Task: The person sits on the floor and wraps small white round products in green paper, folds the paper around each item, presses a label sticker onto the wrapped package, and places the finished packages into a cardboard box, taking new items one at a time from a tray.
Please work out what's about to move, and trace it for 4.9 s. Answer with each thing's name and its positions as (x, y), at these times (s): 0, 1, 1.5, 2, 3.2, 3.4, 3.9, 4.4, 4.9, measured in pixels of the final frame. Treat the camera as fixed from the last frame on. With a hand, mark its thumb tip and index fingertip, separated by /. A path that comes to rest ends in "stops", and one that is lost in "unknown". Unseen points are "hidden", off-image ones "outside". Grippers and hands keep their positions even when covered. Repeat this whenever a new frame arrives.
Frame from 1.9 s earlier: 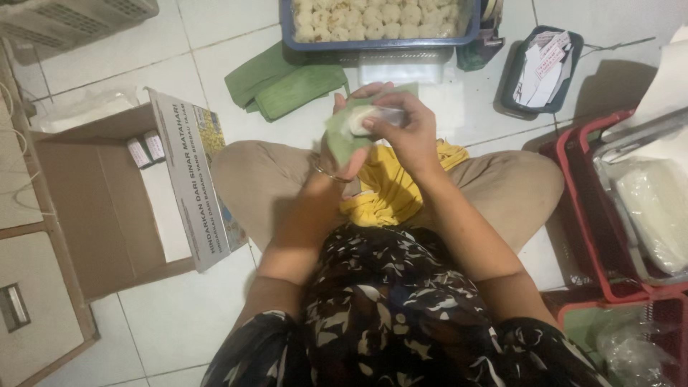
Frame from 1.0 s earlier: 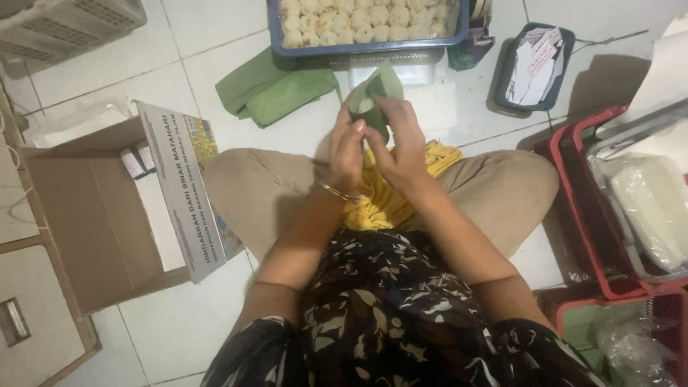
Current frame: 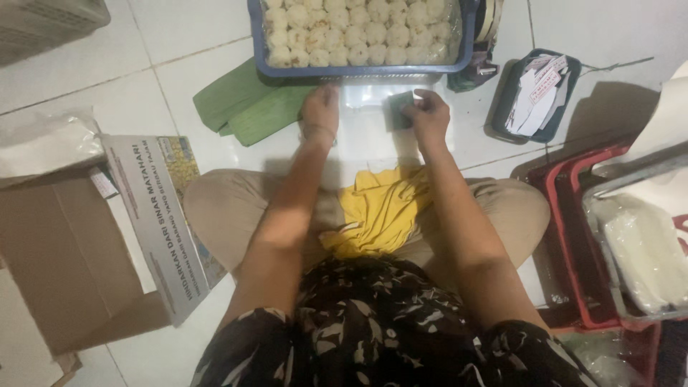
green leaf-wrapped package: (401, 110) (385, 101) (363, 143) (356, 153) (355, 169) (352, 172) (337, 163) (324, 176) (329, 172)
white label with red print: hidden hidden hidden hidden (525, 101) (522, 102) (399, 187) (334, 176) (337, 169)
left hand: (341, 77)/(338, 80) (271, 125)/(265, 121) (357, 149)/(343, 127) (365, 152)/(349, 122) (362, 163)/(360, 141) (358, 165)/(356, 142) (350, 162)/(334, 127) (334, 179)/(321, 139) (332, 169)/(321, 134)
right hand: (398, 102)/(411, 83) (383, 93)/(390, 79) (376, 147)/(388, 133) (370, 151)/(373, 148) (523, 100)/(524, 98) (508, 106)/(514, 102) (413, 179)/(412, 168) (343, 172)/(344, 161) (336, 201)/(344, 165)

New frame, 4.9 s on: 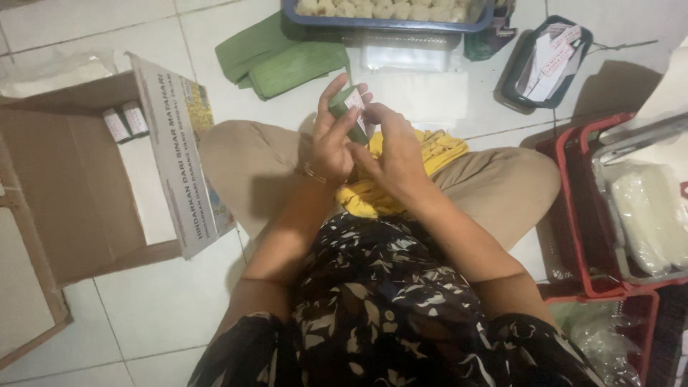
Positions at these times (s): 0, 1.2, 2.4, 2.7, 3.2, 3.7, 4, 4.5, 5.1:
green leaf-wrapped package: (350, 115) (407, 107) (372, 131) (168, 86) (184, 136) hidden hidden hidden hidden
white label with red print: (358, 112) hidden (379, 123) (169, 83) (184, 135) hidden hidden hidden hidden
translucent plastic wrapping sheet: hidden hidden hidden hidden hidden hidden (398, 96) (396, 98) (380, 61)
left hand: (352, 115)/(344, 81) (392, 96)/(390, 93) (376, 154)/(360, 114) (190, 98)/(152, 89) (200, 140)/(177, 144) (267, 57)/(247, 34) (421, 119)/(423, 118) (424, 108)/(409, 111) (389, 24)/(390, 31)
right hand: (355, 143)/(369, 101) (499, 43)/(500, 41) (380, 140)/(374, 102) (342, 121)/(345, 53) (349, 127)/(345, 99) (486, 85)/(484, 77) (455, 87)/(454, 79) (451, 76)/(453, 68) (445, 79)/(452, 63)

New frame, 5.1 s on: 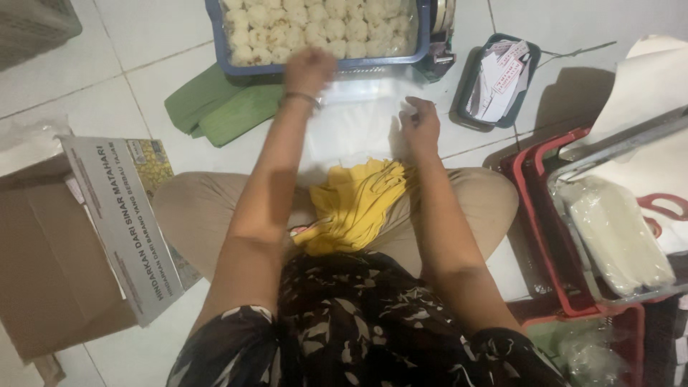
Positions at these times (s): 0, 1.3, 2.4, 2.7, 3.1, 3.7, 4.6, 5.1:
translucent plastic wrapping sheet: (333, 91) outside (383, 41) (374, 65) (323, 129) (302, 137) (332, 117) (331, 133)
white rice ball: hidden hidden (382, 47) (377, 84) (341, 123) (303, 143) (314, 138) (329, 136)
left hand: (333, 58)/(336, 63) outside (397, 40)/(388, 42) (375, 67)/(368, 62) (303, 128)/(314, 119) (287, 150)/(300, 104) (327, 145)/(326, 108) (322, 133)/(335, 123)
right hand: (398, 105)/(403, 88) (366, 125)/(359, 116) (361, 124)/(358, 115) (376, 112)/(390, 83) (343, 140)/(358, 116) (316, 161)/(319, 154) (321, 157)/(328, 132) (332, 147)/(340, 119)

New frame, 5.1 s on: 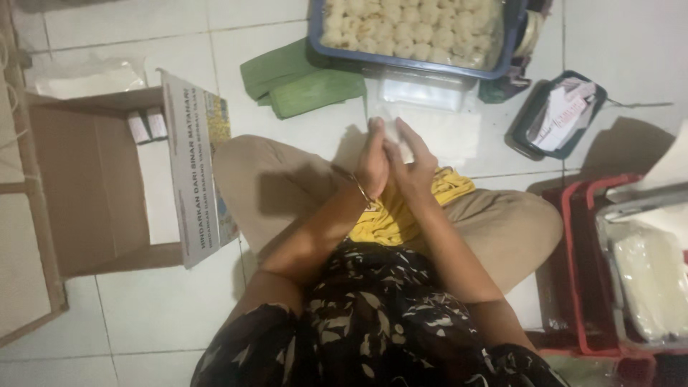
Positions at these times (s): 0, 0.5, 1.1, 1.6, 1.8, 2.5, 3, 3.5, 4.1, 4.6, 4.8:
translucent plastic wrapping sheet: (389, 129) (388, 133) (407, 144) (364, 146) (384, 149) hidden hidden hidden hidden hidden hidden
white rice ball: (389, 131) (388, 135) (404, 146) (357, 147) (378, 151) hidden hidden hidden hidden hidden hidden
green leaf wrapper: (316, 92) (316, 92) (312, 102) (350, 146) (384, 142) (392, 123) (386, 137) (416, 139) (415, 140) (391, 130) (392, 132)
left hand: (383, 127)/(396, 121) (311, 98)/(272, 80) (302, 90)/(303, 91) (340, 115)/(384, 118) (350, 126)/(379, 104) (379, 145)/(380, 103) (385, 140)/(370, 109) (385, 79)/(374, 76) (359, 80)/(356, 77) (369, 132)/(374, 122) (388, 133)/(386, 107)
right hand: (392, 141)/(406, 117) (398, 143)/(397, 125) (426, 146)/(426, 133) (374, 149)/(377, 136) (386, 152)/(389, 144) (384, 152)/(396, 127) (393, 147)/(404, 134) (410, 134)/(420, 115) (409, 131)/(416, 117) (400, 136)/(411, 125) (403, 139)/(411, 128)

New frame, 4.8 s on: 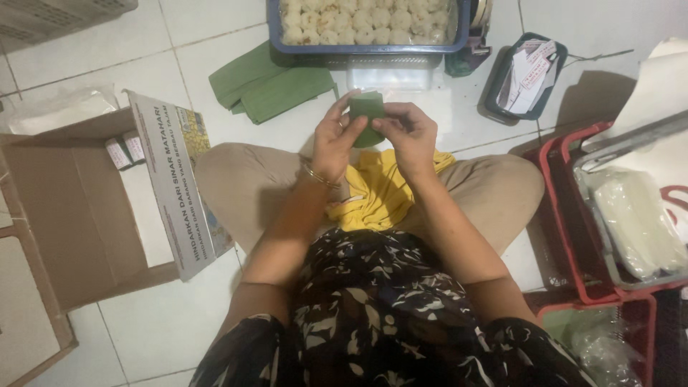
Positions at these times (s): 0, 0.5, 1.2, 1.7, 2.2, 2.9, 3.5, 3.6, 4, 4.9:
green leaf wrapper: (367, 118) (363, 131) (338, 142) (337, 146) (337, 143) (348, 127) (342, 123) (341, 122) (336, 119) (367, 142)
white label with red print: hidden hidden hidden hidden (516, 82) (464, 80) (355, 122) (351, 122) (342, 119) hidden
left hand: (362, 120)/(357, 95) (373, 136)/(361, 106) (348, 128)/(345, 114) (348, 133)/(346, 119) (348, 128)/(345, 116) (356, 119)/(349, 97) (345, 119)/(331, 87) (345, 118)/(331, 87) (343, 113)/(328, 89) (357, 122)/(360, 123)
right hand: (378, 124)/(384, 112) (382, 120)/(381, 121) (506, 90)/(513, 83) (524, 77)/(527, 81) (502, 82)/(512, 83) (470, 83)/(468, 77) (360, 116)/(364, 106) (355, 115)/(357, 108) (342, 136)/(346, 106) (475, 44)/(473, 46)

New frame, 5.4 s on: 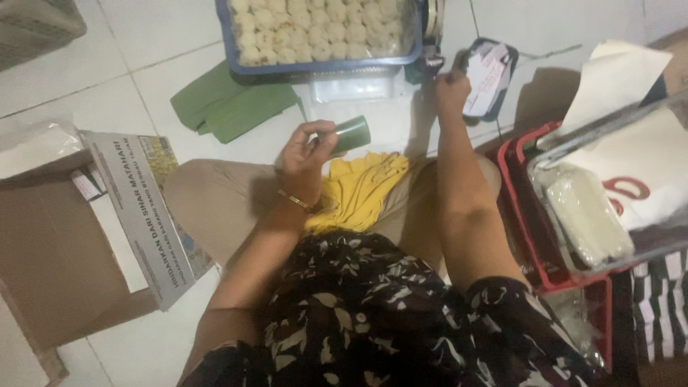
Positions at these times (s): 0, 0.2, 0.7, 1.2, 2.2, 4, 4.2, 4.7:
green leaf wrapper: (346, 135) (345, 129) (345, 146) (315, 138) (130, 198) hidden hidden hidden
white label with red print: hidden hidden hidden (315, 136) (130, 198) hidden hidden hidden
translucent plastic wrapping sheet: hidden hidden hidden hidden (343, 125) (286, 30) (332, 30) (305, 86)
left hand: (333, 137)/(331, 129) (337, 147)/(333, 138) (338, 156)/(335, 147) (291, 173)/(273, 139) (158, 186)/(116, 192) (276, 15)/(278, 15) (343, 8)/(329, 15) (293, 58)/(301, 54)
right hand: (438, 60)/(440, 61) (420, 74)/(419, 71) (352, 146)/(350, 132) (303, 177)/(296, 106) (353, 126)/(354, 103) (395, 107)/(399, 96) (395, 99)/(400, 86) (373, 125)/(381, 107)

